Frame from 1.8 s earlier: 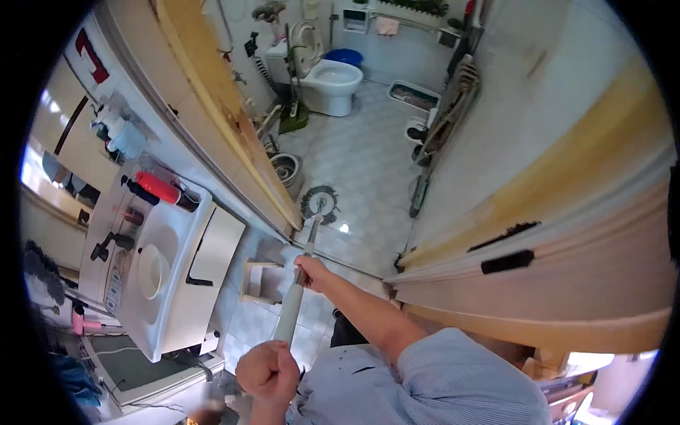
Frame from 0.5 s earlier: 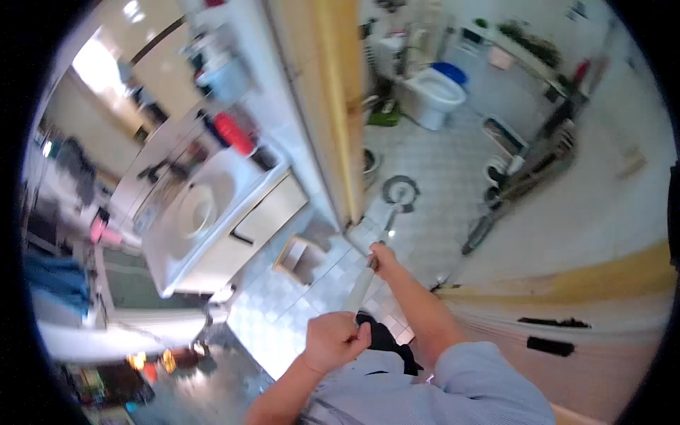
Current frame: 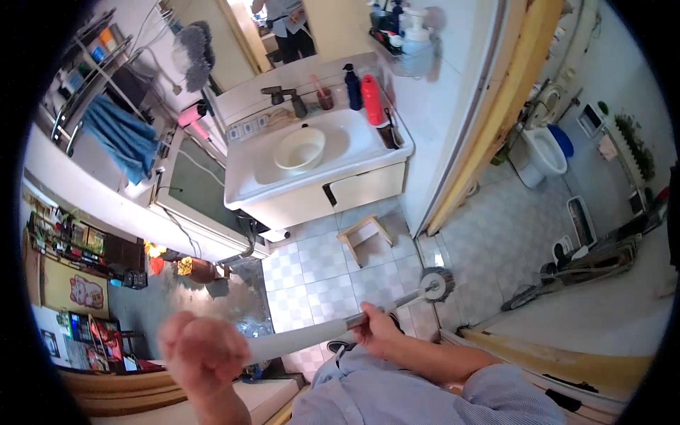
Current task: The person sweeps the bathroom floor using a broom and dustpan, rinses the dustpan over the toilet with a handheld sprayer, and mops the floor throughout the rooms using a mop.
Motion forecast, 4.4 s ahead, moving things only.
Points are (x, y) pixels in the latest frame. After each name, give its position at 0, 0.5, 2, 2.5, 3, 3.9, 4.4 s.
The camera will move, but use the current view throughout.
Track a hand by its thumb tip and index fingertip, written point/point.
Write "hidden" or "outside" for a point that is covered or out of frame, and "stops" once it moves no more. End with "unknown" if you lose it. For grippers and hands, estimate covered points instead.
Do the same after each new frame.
spin mop with round head: (356, 320) (223, 361) hidden hidden hidden (180, 356) (163, 351)
small wooden stool: (365, 240) (365, 240) hidden hidden hidden (324, 234) (324, 234)
left hand: (189, 325)/(201, 354) outside/(124, 419) unknown
right hand: (366, 302)/(362, 313) (234, 352)/(239, 370) unknown

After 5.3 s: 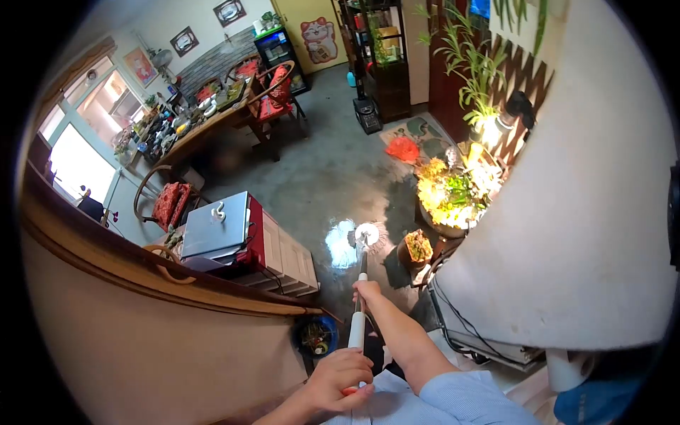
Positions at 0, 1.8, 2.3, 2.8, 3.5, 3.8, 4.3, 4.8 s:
spin mop with round head: (360, 297) (315, 101) (266, 120) (256, 131) (267, 116) (297, 104) (277, 111) (272, 109)
left hand: (369, 386)/(370, 380) (292, 82)/(292, 87) (241, 69)/(241, 72) (244, 93)/(246, 99) (240, 93)/(242, 94) (265, 82)/(267, 84) (273, 70)/(267, 72) (262, 77)/(254, 79)
right hand: (353, 285)/(355, 288) (317, 126)/(318, 130) (263, 161)/(266, 164) (259, 164)/(262, 166) (281, 138)/(284, 136) (311, 125)/(315, 124) (286, 145)/(293, 140) (281, 138)/(285, 137)

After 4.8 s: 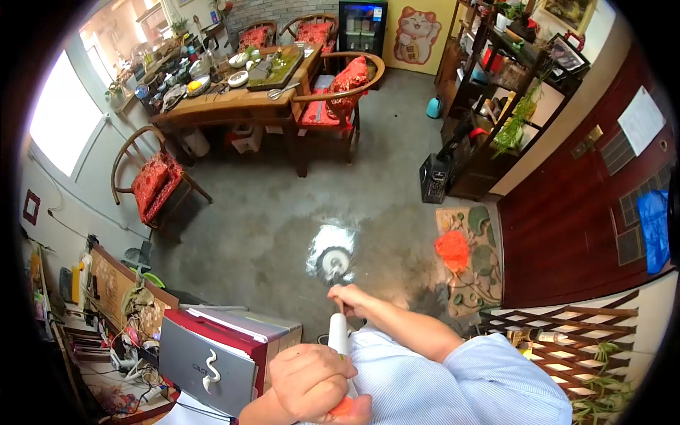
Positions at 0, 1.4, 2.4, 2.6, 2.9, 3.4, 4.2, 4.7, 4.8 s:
spin mop with round head: (339, 308) (454, 171) (422, 253) (421, 255) (399, 243) (378, 301) (367, 280) (369, 333) (366, 347)
left hand: (363, 383)/(338, 387) (468, 103)/(447, 98) (397, 178)/(402, 159) (408, 170)/(411, 163) (439, 139)/(448, 136) (377, 209)/(389, 205) (377, 176)/(386, 180) (371, 271)/(378, 273) (367, 288)/(373, 289)
right hand: (329, 292)/(336, 297) (431, 184)/(426, 188) (431, 262)/(426, 263) (428, 262)/(423, 262) (403, 249)/(394, 247) (384, 311)/(380, 308) (372, 284)/(369, 277) (375, 344)/(369, 339) (371, 358)/(366, 352)

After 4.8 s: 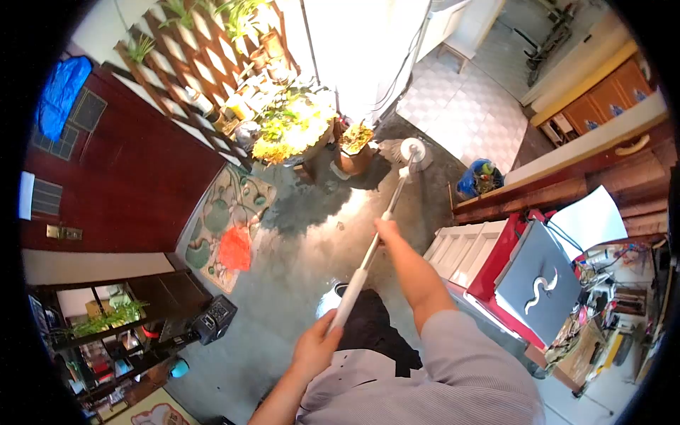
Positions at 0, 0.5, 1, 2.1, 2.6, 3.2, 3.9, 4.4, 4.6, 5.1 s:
spin mop with round head: (372, 250) (273, 343) (244, 368) (254, 402) (244, 409) (284, 367) (310, 387) (376, 305) (383, 284) (254, 376)
left hand: (334, 336)/(328, 323) outside outside outside outside outside unknown
right hand: (373, 223)/(374, 230) (274, 330)/(278, 336) (245, 356)/(253, 363) (258, 381)/(267, 383) (249, 396)/(255, 394) (301, 322)/(310, 327) (308, 342)/(312, 353) (378, 269)/(382, 275) (384, 250)/(384, 254) (265, 339)/(272, 346)

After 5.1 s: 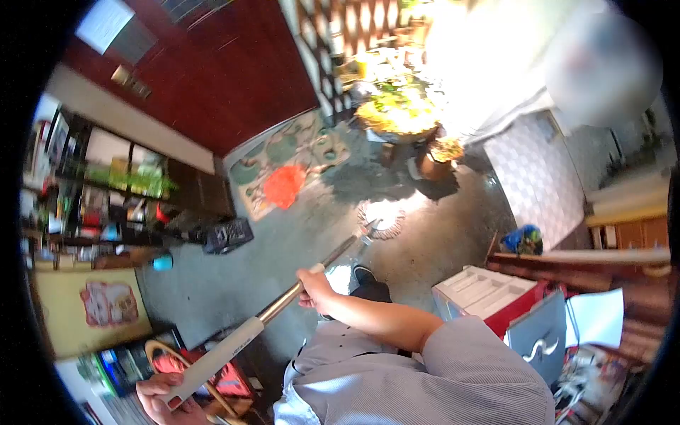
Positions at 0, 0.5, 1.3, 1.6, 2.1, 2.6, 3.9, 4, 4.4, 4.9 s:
spin mop with round head: (287, 299) (233, 351) (252, 421) (269, 416) outside outside (241, 404) (252, 404) (293, 372) (238, 342)
left hand: (160, 390)/(166, 387) outside outside outside outside outside outside outside outside outside
right hand: (300, 272)/(302, 282) (246, 345)/(253, 351) (272, 406)/(278, 406) (273, 378)/(277, 378) (275, 401)/(282, 402) outside (250, 370)/(256, 371) (262, 363)/(268, 364) (304, 325)/(309, 330) (260, 339)/(265, 344)

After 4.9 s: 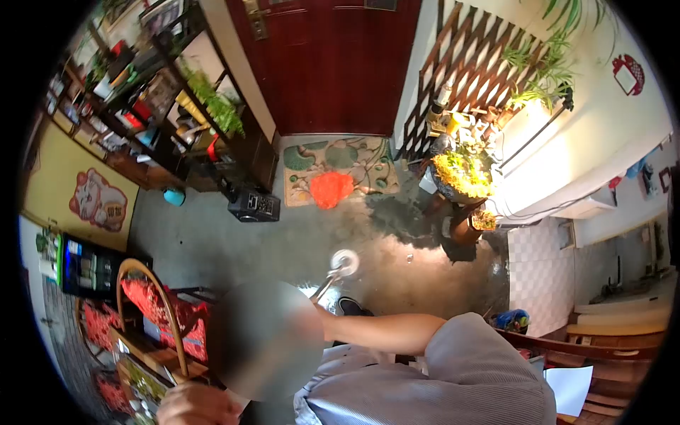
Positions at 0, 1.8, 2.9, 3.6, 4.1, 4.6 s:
spin mop with round head: (314, 296) hidden (256, 176) (309, 226) (381, 275) (455, 320)
red plastic bag: (330, 188) (330, 188) (339, 185) (414, 271) (399, 356) (383, 412)

